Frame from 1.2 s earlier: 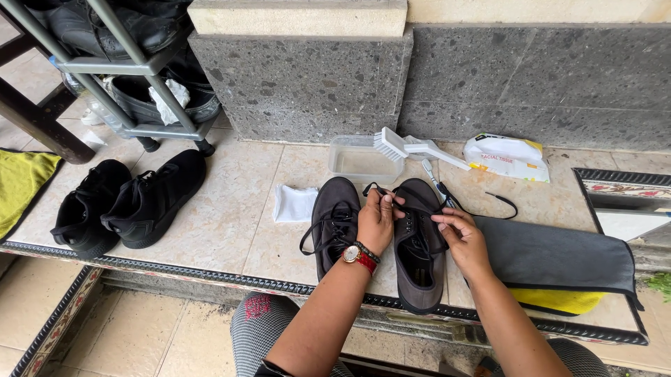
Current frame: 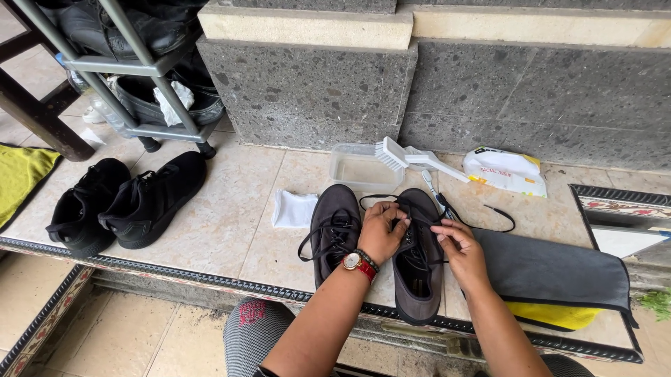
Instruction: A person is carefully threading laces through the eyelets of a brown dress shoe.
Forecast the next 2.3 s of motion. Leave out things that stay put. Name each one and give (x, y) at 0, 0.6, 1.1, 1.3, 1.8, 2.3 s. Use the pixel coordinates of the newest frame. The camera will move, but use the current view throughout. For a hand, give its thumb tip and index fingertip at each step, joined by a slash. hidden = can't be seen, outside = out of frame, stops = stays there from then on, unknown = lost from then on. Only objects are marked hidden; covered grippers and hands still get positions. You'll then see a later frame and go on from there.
left hand: (407, 221)/(405, 218) (384, 202)/(387, 204) (408, 216)/(401, 217) (397, 208)/(397, 212) (408, 218)/(401, 220) (397, 207)/(401, 209)

